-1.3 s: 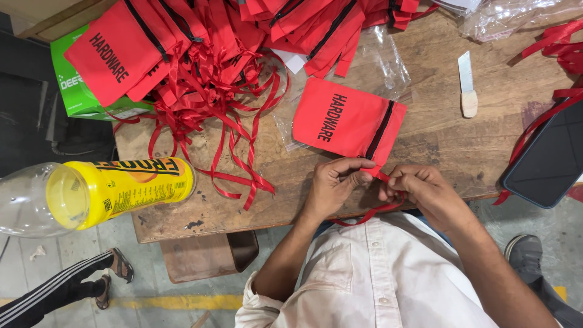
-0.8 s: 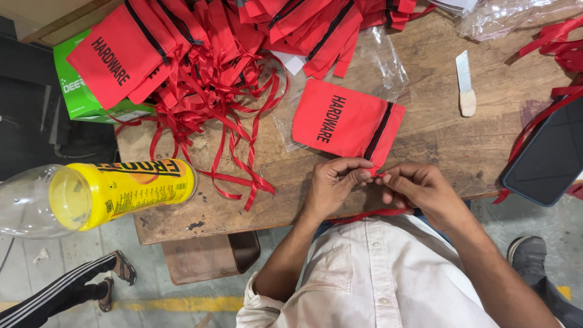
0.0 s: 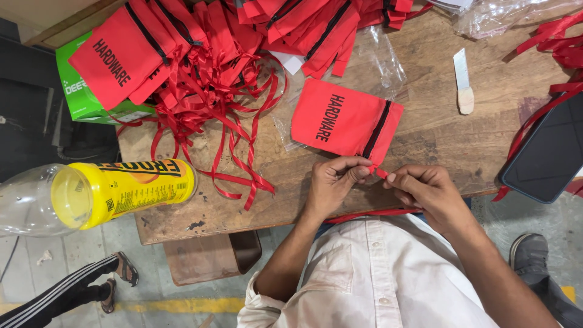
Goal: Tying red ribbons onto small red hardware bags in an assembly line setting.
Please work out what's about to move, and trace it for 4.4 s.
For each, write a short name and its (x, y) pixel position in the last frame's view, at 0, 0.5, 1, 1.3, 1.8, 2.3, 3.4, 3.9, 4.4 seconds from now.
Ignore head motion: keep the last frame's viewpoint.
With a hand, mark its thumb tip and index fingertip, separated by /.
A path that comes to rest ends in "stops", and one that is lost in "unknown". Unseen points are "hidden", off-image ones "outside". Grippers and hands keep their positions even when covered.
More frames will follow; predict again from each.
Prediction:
red satin ribbon: (372, 213) (371, 213) (368, 215) (368, 215) (366, 214) (364, 213) (362, 218) (362, 216) (353, 173)
left hand: (366, 169)/(369, 161) (368, 172)/(369, 163) (368, 177)/(370, 166) (369, 178)/(370, 168) (367, 176)/(367, 166) (370, 180)/(370, 167) (353, 171)/(352, 163) (349, 175)/(348, 167) (365, 191)/(349, 167)
right hand: (397, 179)/(387, 186) (391, 176)/(386, 187) (384, 179)/(378, 187) (383, 175)/(377, 187) (387, 178)/(382, 181) (384, 176)/(378, 181) (376, 179)/(385, 160) (366, 181)/(363, 163) (362, 181)/(360, 167)

